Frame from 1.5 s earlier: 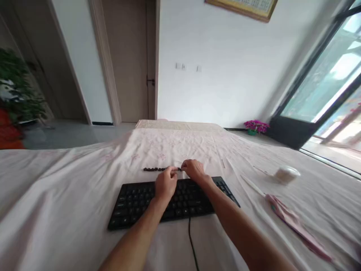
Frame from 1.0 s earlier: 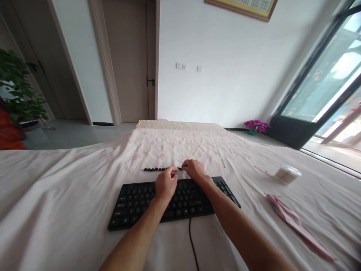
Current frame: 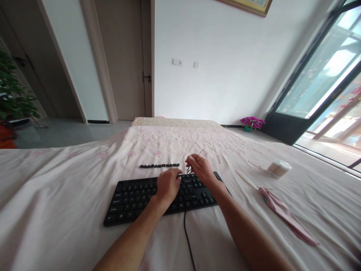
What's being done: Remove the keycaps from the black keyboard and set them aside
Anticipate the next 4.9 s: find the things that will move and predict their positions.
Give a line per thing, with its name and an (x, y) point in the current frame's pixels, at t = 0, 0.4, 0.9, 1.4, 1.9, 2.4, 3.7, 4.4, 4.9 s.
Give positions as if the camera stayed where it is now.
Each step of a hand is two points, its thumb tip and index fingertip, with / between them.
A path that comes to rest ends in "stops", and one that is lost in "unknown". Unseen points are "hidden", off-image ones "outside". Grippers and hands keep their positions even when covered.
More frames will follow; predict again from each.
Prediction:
wire keycap puller: (193, 163) (188, 167) (187, 167) (187, 169) (193, 166) (186, 167) (189, 166) (195, 160) (193, 167)
black keycap: hidden hidden hidden hidden (184, 175) (181, 170) (182, 164) stops
left hand: (179, 177)/(182, 173) (182, 178)/(182, 172) (185, 177)/(183, 174) (185, 173)/(186, 175) (184, 177)/(185, 170) (180, 174)/(182, 165) (179, 173)/(182, 172) (181, 174)/(184, 174) (186, 177)/(188, 171)
right hand: (189, 156)/(186, 162) (183, 164)/(183, 168) (181, 164)/(182, 166) (183, 162)/(184, 167) (192, 159)/(187, 162) (184, 171)/(184, 172) (185, 163)/(184, 163) (194, 151)/(189, 159) (190, 159)/(187, 164)

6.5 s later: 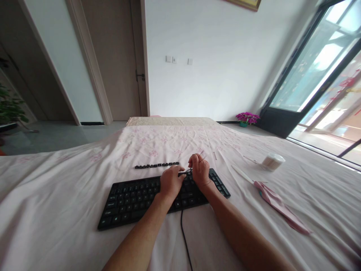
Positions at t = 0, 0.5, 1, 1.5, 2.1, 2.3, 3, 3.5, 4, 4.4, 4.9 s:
wire keycap puller: (193, 164) (186, 162) (183, 163) stops
black keycap: (185, 173) (179, 167) (179, 164) stops
left hand: (185, 175)/(184, 170) (180, 166)/(182, 163) (178, 163)/(175, 157) (179, 163)/(176, 159) stops
right hand: (194, 155)/(189, 163) (184, 161)/(182, 163) (181, 166)/(177, 163) (181, 167)/(180, 167) (181, 163)/(177, 163) (181, 162)/(177, 162) (182, 163)/(177, 160) (182, 163)/(177, 161) (182, 163)/(179, 162) (181, 163)/(177, 162) (181, 161)/(181, 167)

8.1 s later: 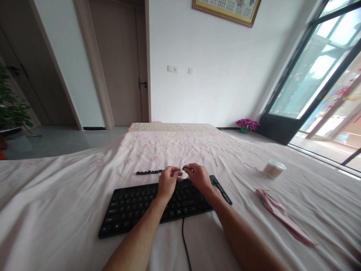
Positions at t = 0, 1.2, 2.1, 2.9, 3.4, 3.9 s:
black keyboard: (166, 203) (166, 203) (166, 203) (172, 202) (184, 200) (184, 200)
wire keycap puller: (188, 169) (186, 168) (191, 167) (204, 168) (189, 166) (146, 177)
left hand: (179, 171)/(180, 170) (173, 168)/(173, 167) (170, 156)/(170, 155) (130, 175)/(136, 175) (128, 178)/(135, 175) (123, 187)/(128, 185)
right hand: (186, 168)/(184, 169) (183, 168)/(182, 168) (189, 156)/(184, 164) (197, 164)/(191, 176) (185, 164)/(181, 170) (137, 184)/(137, 184)

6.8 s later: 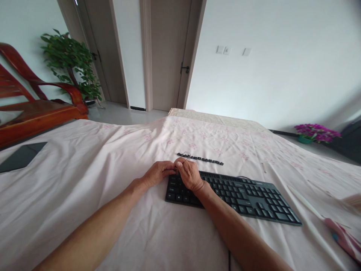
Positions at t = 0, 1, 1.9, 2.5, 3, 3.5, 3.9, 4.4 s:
wire keycap puller: (180, 166) (174, 165) (182, 163) (185, 159) (181, 161) (169, 168) (179, 164) (186, 163)
left hand: (177, 172)/(179, 172) (174, 173)/(175, 171) (171, 164)/(175, 163) (172, 170)/(175, 170) (171, 166)/(174, 166) unknown
right hand: (178, 162)/(174, 167) (170, 162)/(171, 168) (179, 160)/(175, 163) (178, 162)/(177, 165) (175, 164)/(174, 167) (165, 171)/(165, 172) (172, 168)/(171, 169) (177, 165)/(174, 168)

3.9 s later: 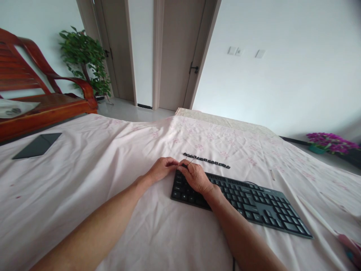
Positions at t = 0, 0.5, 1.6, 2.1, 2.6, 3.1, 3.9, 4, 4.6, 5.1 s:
wire keycap puller: (187, 164) (194, 163) (199, 159) (199, 159) (197, 159) (196, 160) (195, 161) (196, 161) (188, 170) (189, 170)
black keycap: (178, 168) (183, 170) (175, 161) (175, 160) (176, 159) (174, 155) (175, 155) (175, 155) (176, 155) (189, 148)
left hand: (179, 167)/(181, 166) (183, 175)/(184, 174) (175, 160)/(177, 158) (174, 163)/(177, 158) (177, 161)/(178, 157) (174, 153)/(174, 156) (175, 156)/(174, 153) (175, 157)/(174, 153) (177, 155)/(176, 153) (188, 147)/(188, 147)
right hand: (180, 167)/(179, 168) (186, 164)/(182, 167) (193, 158)/(190, 161) (193, 158)/(189, 161) (192, 159)/(189, 162) (192, 159)/(189, 163) (190, 160)/(188, 164) (190, 160)/(188, 163) (184, 169)/(182, 170) (185, 170)/(183, 171)

